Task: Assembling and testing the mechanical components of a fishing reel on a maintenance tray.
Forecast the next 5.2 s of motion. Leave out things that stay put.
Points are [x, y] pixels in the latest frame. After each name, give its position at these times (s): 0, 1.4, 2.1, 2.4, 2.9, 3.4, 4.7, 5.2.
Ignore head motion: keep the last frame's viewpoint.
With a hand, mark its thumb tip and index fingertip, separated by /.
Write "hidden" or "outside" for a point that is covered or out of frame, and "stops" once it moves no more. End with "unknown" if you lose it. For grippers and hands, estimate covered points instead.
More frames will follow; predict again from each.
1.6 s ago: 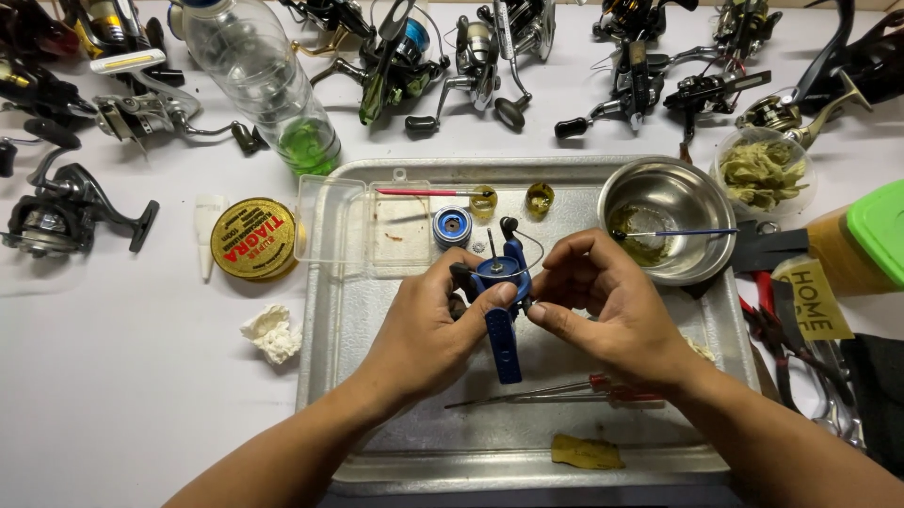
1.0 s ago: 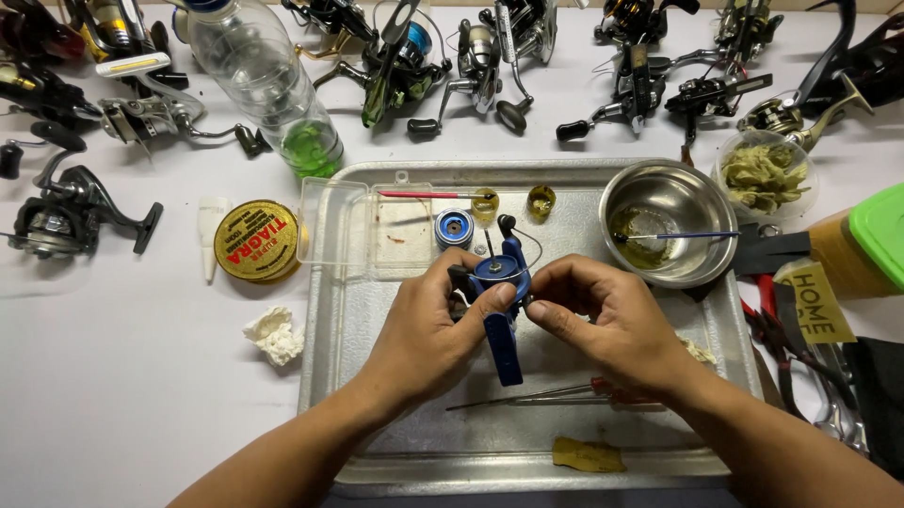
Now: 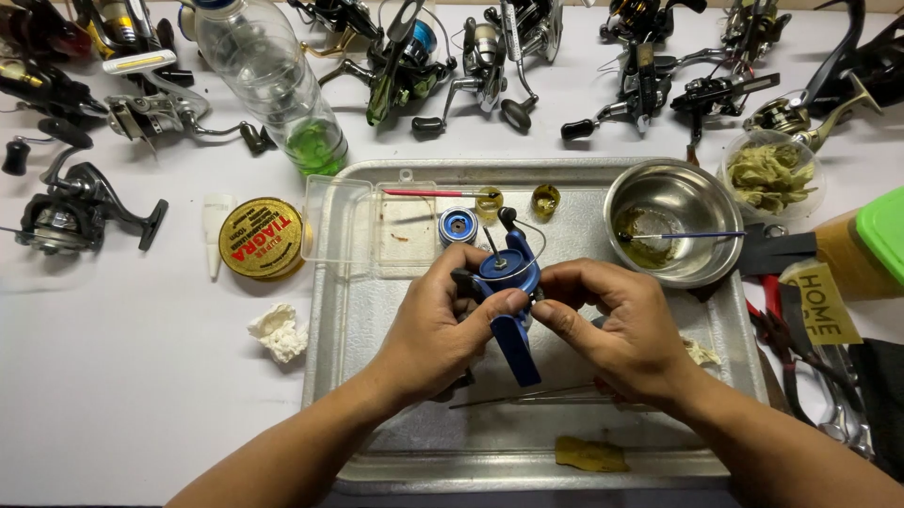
left hand: [519, 291]/[504, 274] [527, 301]/[506, 275] [527, 304]/[506, 277] [527, 304]/[506, 279] [528, 304]/[505, 277] stops
right hand: [537, 294]/[527, 277] [534, 292]/[521, 285] [538, 287]/[532, 298] [539, 287]/[535, 301] [540, 288]/[535, 299] [540, 288]/[529, 286] [539, 286]/[534, 300] [537, 290]/[529, 293]

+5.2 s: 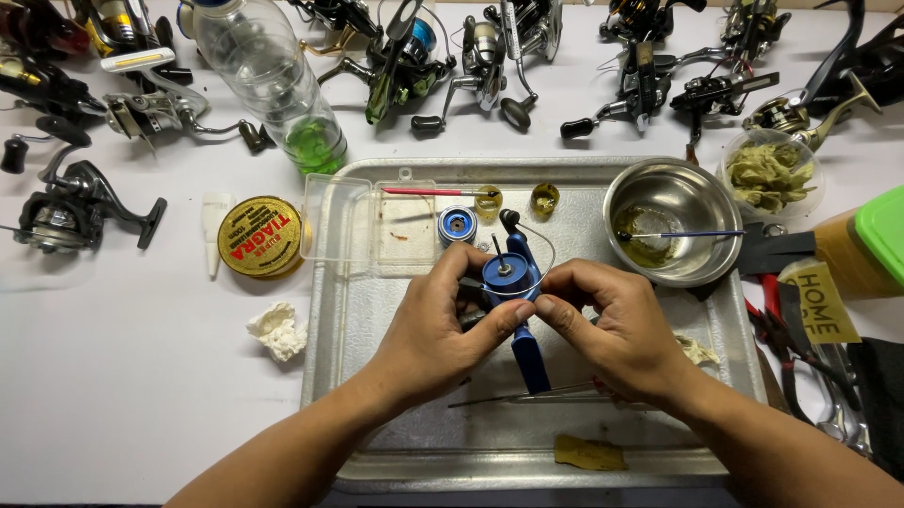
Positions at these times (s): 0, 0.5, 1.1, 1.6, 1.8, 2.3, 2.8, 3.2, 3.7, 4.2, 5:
blue spinning fishing reel: [510, 286] [510, 287] [511, 289] [511, 288] [511, 288] [508, 288] [507, 289] [508, 289] [511, 289] [505, 283] [495, 274]
left hand: [529, 311]/[502, 275] [527, 310]/[503, 277] [527, 311]/[503, 280] [525, 311]/[504, 280] [528, 312]/[506, 276] [522, 309]/[503, 277] [518, 309]/[499, 278] [522, 313]/[496, 285] [534, 316]/[494, 278] [525, 310]/[482, 274] [517, 301]/[472, 266]
right hand: [536, 290]/[528, 293] [538, 287]/[531, 294] [533, 293]/[531, 301] [533, 295]/[532, 298] [533, 295]/[532, 301] [533, 298]/[535, 306] [531, 299]/[534, 305] [538, 304]/[552, 275] [541, 298]/[539, 282] [552, 293]/[544, 289] [531, 393]/[509, 342]

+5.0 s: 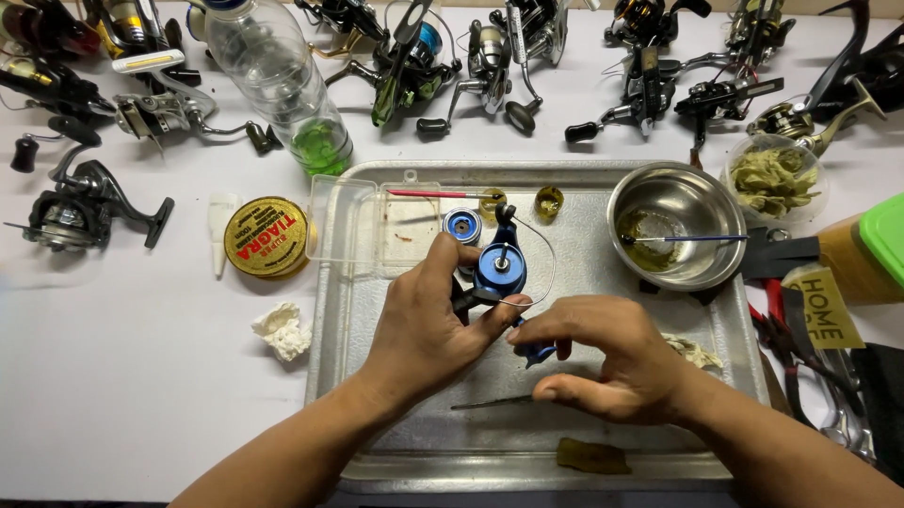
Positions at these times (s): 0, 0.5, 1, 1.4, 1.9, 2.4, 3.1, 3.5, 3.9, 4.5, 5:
blue spinning fishing reel: [500, 275] [563, 233] [575, 217] [576, 218] [575, 223] [575, 241] [537, 264] [545, 274] [548, 278] [546, 277] [541, 270]
left hand: [522, 303]/[477, 268] [502, 289]/[486, 253] [485, 282]/[473, 267] [491, 291]/[488, 284] [493, 294]/[475, 274] [508, 297]/[499, 269] [514, 295]/[508, 292] [517, 306]/[514, 295] [518, 308]/[516, 301] [517, 309]/[514, 295] [515, 304]/[511, 287]
right hand: [535, 394]/[514, 343] [581, 322]/[578, 313] [609, 292]/[605, 281] [620, 287]/[609, 277] [610, 303]/[603, 295] [590, 337]/[585, 324] [581, 279]/[575, 275] [568, 270]/[562, 286] [562, 279]/[557, 289] [567, 282]/[562, 286] [561, 285]/[555, 270]

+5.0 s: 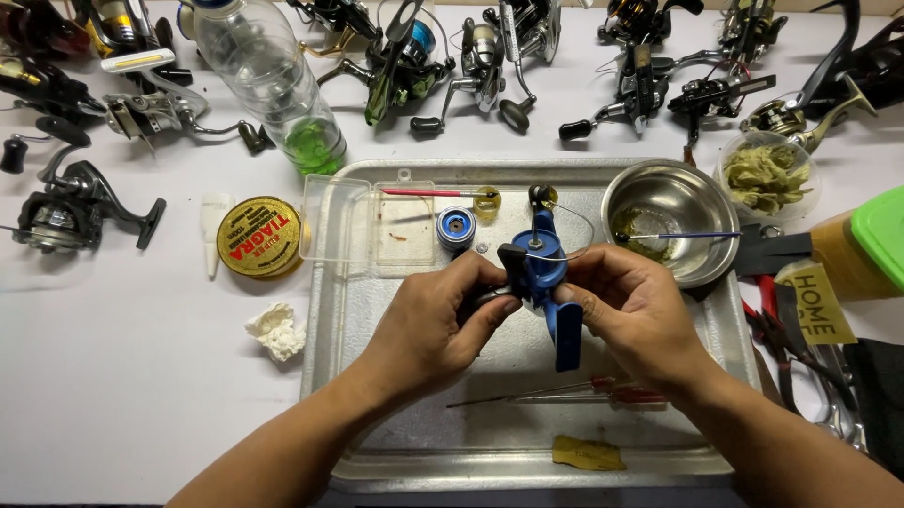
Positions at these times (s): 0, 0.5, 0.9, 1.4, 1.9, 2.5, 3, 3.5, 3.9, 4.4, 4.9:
blue spinning fishing reel: [537, 268] [533, 274] [555, 248] [576, 222] [584, 230] [582, 229] [585, 234] [550, 260] stops
left hand: [510, 301]/[507, 285] [509, 299]/[500, 293] [505, 293]/[509, 261] [499, 295]/[482, 297] [499, 288]/[490, 267] [499, 304]/[485, 299] [506, 285]/[496, 259] [504, 287]/[499, 279] [512, 297]/[498, 287] stops
right hand: [557, 282]/[550, 268] [571, 356]/[546, 298] [583, 340]/[571, 330] [619, 292]/[605, 290] [619, 290]/[604, 288] [620, 298]/[606, 295] [620, 296]/[603, 294] [558, 363]/[557, 351] [579, 346]/[568, 339] [566, 357]/[559, 346] [567, 354]/[559, 344]

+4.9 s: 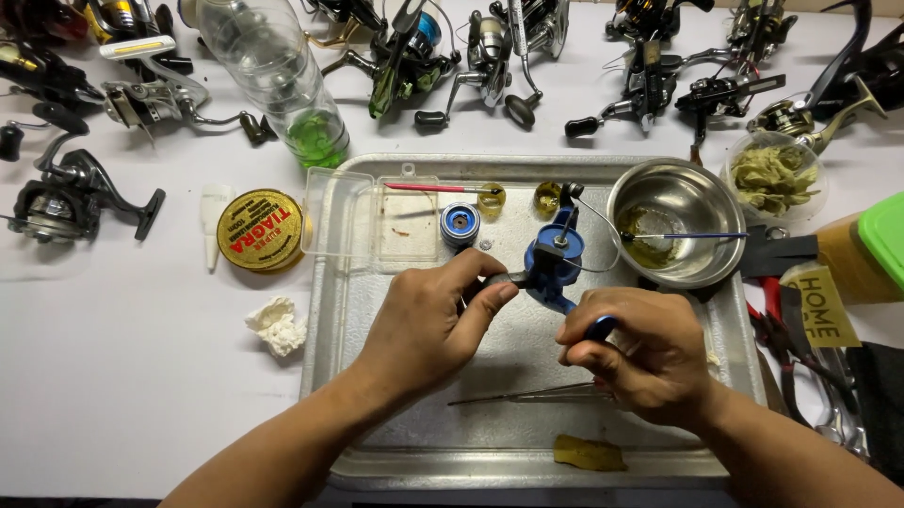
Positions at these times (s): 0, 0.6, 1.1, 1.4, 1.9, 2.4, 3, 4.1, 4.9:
blue spinning fishing reel: [552, 262] [552, 269] [561, 270] [562, 249] [527, 266] [529, 267] [584, 227] [581, 233] [528, 269]
left hand: [509, 289]/[501, 285] [511, 289]/[508, 305] [501, 275]/[518, 302] [472, 242]/[519, 259] [504, 274]/[520, 257] [500, 271]/[508, 258] [521, 314]/[515, 304] [496, 277]/[519, 305] [501, 272]/[499, 283]
right hand: [574, 354]/[564, 343] [577, 351]/[569, 347] [593, 314]/[578, 315] [657, 276]/[620, 290] [636, 305]/[610, 317] [622, 325]/[596, 330] [636, 285]/[615, 289] [663, 273]/[636, 285] [646, 275]/[621, 296]

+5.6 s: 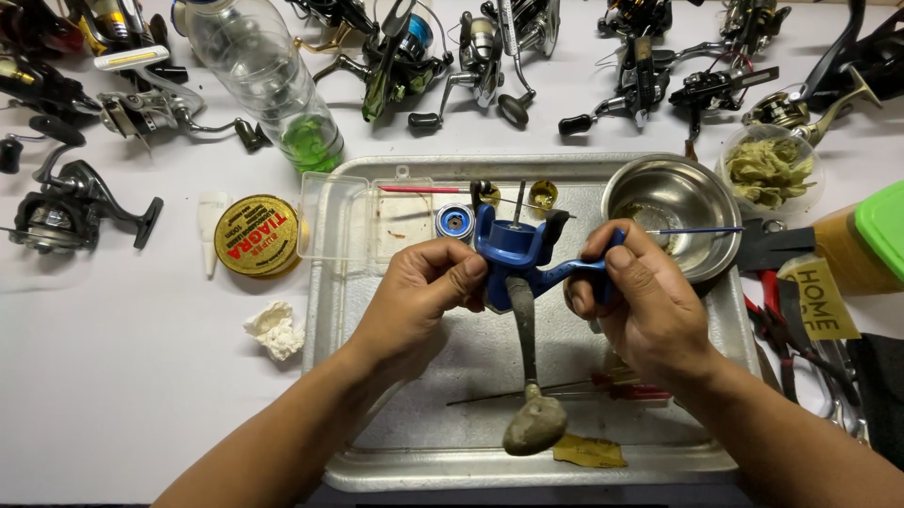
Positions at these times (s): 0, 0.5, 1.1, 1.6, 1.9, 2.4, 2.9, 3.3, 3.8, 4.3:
blue spinning fishing reel: [514, 262] [529, 286] [525, 278] [534, 258] [551, 239] [540, 253] [550, 261] [550, 261] [545, 263] [552, 260]
left hand: [483, 264]/[480, 283] [505, 271]/[505, 287] [495, 265]/[500, 278] [473, 240]/[490, 252] [479, 255]/[495, 258] [485, 269]/[495, 264] [497, 279]/[495, 267] [506, 290]/[507, 260] [499, 279]/[502, 267] [505, 283]/[507, 270]
right hand: [615, 251]/[588, 259] [577, 317]/[581, 302] [598, 288]/[581, 332] [578, 294]/[579, 331] [582, 275]/[574, 311] [552, 317]/[533, 322] [581, 321]/[561, 324] [555, 344]/[550, 329] [537, 361]/[543, 347] [555, 351]/[553, 340]

